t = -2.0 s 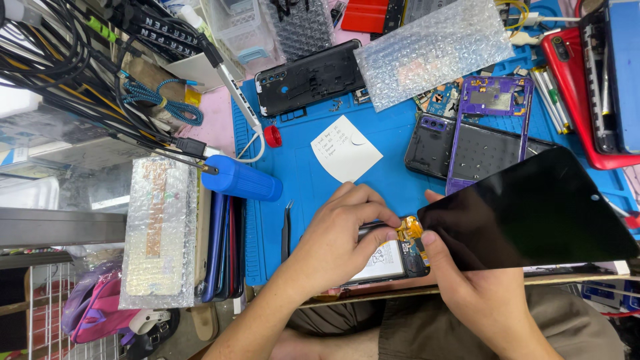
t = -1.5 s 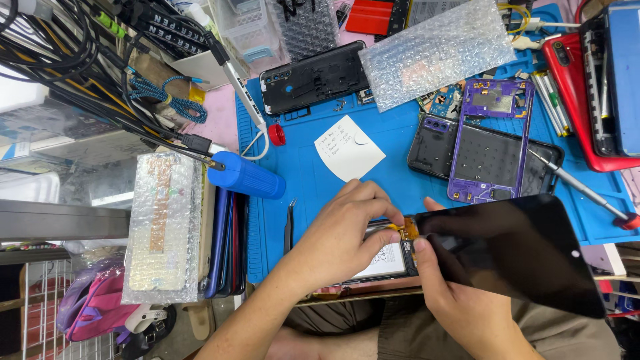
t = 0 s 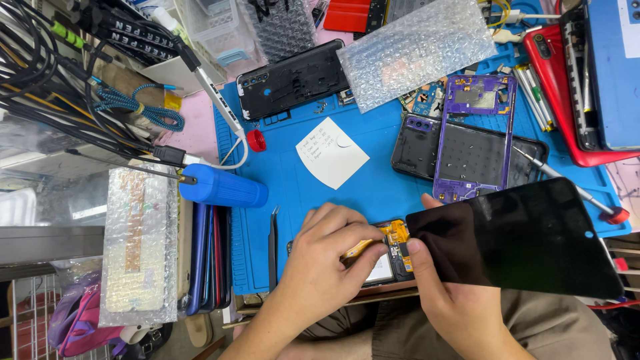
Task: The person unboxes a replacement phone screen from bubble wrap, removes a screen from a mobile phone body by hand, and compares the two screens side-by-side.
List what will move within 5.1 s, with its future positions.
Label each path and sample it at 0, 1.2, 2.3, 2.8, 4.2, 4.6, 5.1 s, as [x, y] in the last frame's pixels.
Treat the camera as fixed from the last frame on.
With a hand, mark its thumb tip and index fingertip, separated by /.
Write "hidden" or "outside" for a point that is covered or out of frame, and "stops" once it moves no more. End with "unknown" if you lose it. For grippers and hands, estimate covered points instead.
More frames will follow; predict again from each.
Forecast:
black phone screen with orange flex cable: [514, 241] [499, 253] [506, 279] [508, 272] [507, 266] [503, 265] [494, 264]
right hand: [410, 241]/[408, 235] [406, 249]/[412, 225] [407, 254]/[417, 226] [408, 253]/[405, 240] [407, 254]/[422, 217] [405, 252]/[408, 230] [408, 250]/[401, 241]

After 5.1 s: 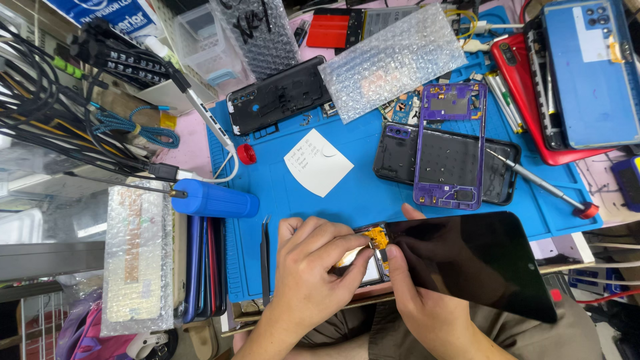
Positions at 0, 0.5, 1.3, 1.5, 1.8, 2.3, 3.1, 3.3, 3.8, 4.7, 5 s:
black phone screen with orange flex cable: [470, 260] [465, 240] [471, 238] [471, 238] [469, 246] [464, 245] [463, 244] [464, 242] [464, 242] [460, 243] [468, 235]
left hand: [369, 253]/[364, 244] [371, 255]/[365, 236] [372, 253]/[365, 239] [370, 253]/[363, 238] [371, 253]/[364, 239] [372, 253]/[369, 243] [366, 250]/[366, 243] [367, 249]/[365, 244] [365, 248]/[362, 214] [359, 242]/[349, 140] [364, 244]/[360, 156]
right hand: [391, 251]/[384, 243] [393, 246]/[385, 240] [392, 246]/[391, 228] [395, 246]/[395, 224] [397, 245]/[388, 237] [393, 244]/[383, 240] [394, 244]/[386, 236] [391, 247]/[384, 239] [389, 250]/[394, 232] [386, 251]/[389, 230] [391, 249]/[402, 212]

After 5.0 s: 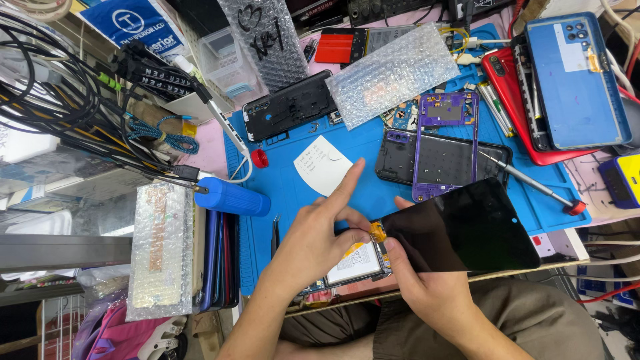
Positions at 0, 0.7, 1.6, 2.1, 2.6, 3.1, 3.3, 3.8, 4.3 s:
black phone screen with orange flex cable: [459, 230] [454, 241] [464, 224] [467, 218] [466, 221] [468, 223] [467, 223] [467, 224] [471, 227]
left hand: [364, 240]/[360, 158] [366, 239]/[333, 147] [364, 244]/[348, 152] [369, 246]/[369, 162] [367, 247]/[367, 154] [369, 248]/[372, 159] [368, 248]/[373, 160] [372, 250]/[389, 168] [363, 246]/[374, 164]
right hand: [389, 245]/[399, 210] [384, 247]/[387, 224] [389, 245]/[394, 220] [391, 245]/[394, 222] [391, 246]/[394, 225] [390, 246]/[396, 222] stops

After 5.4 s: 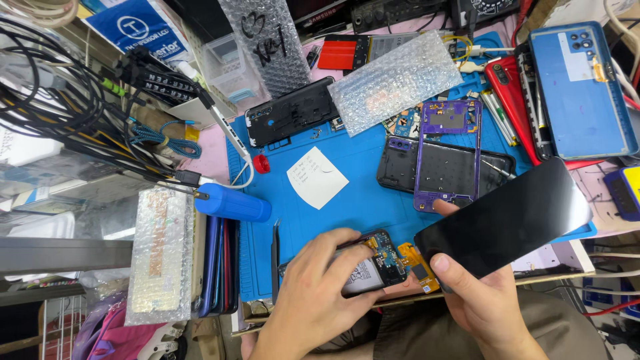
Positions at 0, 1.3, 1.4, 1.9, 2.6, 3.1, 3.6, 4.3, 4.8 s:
black phone screen with orange flex cable: [503, 220] [564, 292] [563, 291] [557, 312] [550, 296] [548, 300] [559, 324] stops
opened phone body with exposed battery: [347, 270] [335, 359] [335, 358] [335, 358] [332, 354] [332, 356] outside [337, 356] outside
left hand: [377, 293]/[368, 247] outside/[384, 341] outside/[383, 341] outside/[371, 347] outside/[377, 333] outside/[378, 339] outside/[378, 354] outside/[381, 343] outside/[383, 350]
right hand: [438, 260]/[443, 208] [453, 313]/[472, 248] [452, 314]/[473, 251] [446, 322]/[470, 259] [447, 312]/[471, 249] [447, 311]/[469, 250] [448, 318]/[480, 264] [447, 328]/[465, 270] [444, 320]/[470, 264]

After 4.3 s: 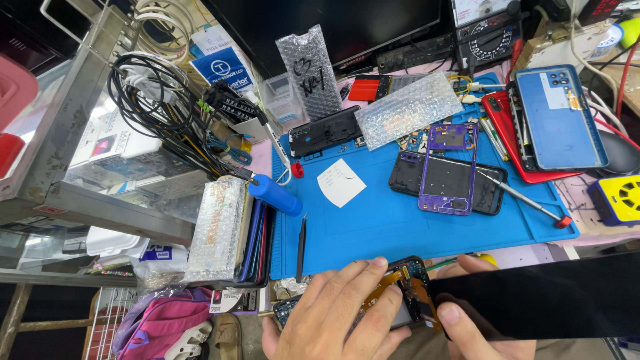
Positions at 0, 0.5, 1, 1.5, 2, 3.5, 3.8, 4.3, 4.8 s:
black phone screen with orange flex cable: [538, 300] [537, 299] [535, 303] [534, 303] [534, 303] [533, 301] [532, 299] [601, 253] [488, 222]
opened phone body with exposed battery: [353, 304] [355, 306] [354, 305] [354, 305] [354, 306] [355, 307] [354, 308] [354, 256] [360, 248]
left hand: [397, 340]/[388, 292] [400, 345]/[389, 295] [398, 345]/[388, 287] [399, 345]/[389, 292] [401, 346]/[387, 293] [399, 350]/[387, 298] [398, 350]/[386, 297] [386, 285]/[374, 230] [389, 278]/[372, 223]
right hand: [447, 306]/[464, 261] [444, 297]/[468, 254] [443, 293]/[469, 254] [444, 294]/[471, 256] [445, 297]/[468, 256] [442, 295]/[468, 256] [442, 295]/[468, 254] [506, 247]/[532, 214] [440, 262]/[439, 226]

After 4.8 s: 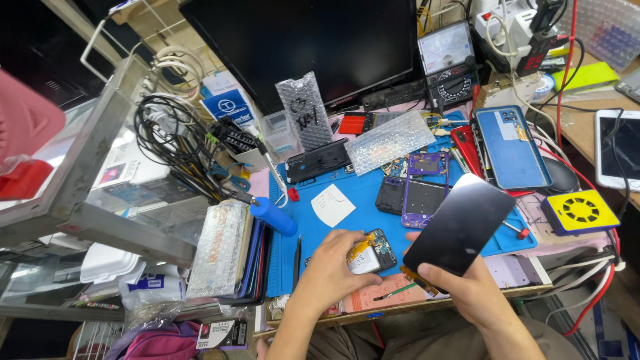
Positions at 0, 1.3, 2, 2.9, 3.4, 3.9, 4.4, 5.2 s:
black phone screen with orange flex cable: [459, 230] [354, 175] [348, 167] [450, 183] [502, 172] [543, 176] [554, 186] [565, 212]
opened phone body with exposed battery: [352, 258] [344, 258] [344, 258] [344, 258] [363, 247] [376, 268] [394, 298] [411, 314]
left hand: [379, 283]/[362, 236] outside [246, 311]/[254, 308] [323, 336]/[313, 301] [381, 280]/[371, 219] [404, 289]/[376, 214] [390, 295]/[388, 269] [403, 327]/[398, 305]
right hand: [422, 266]/[419, 236] [369, 202]/[364, 174] [347, 208]/[361, 170] [408, 222]/[450, 167] [451, 215]/[503, 163] [465, 231]/[532, 163] [483, 248]/[542, 173] [485, 272]/[538, 208]

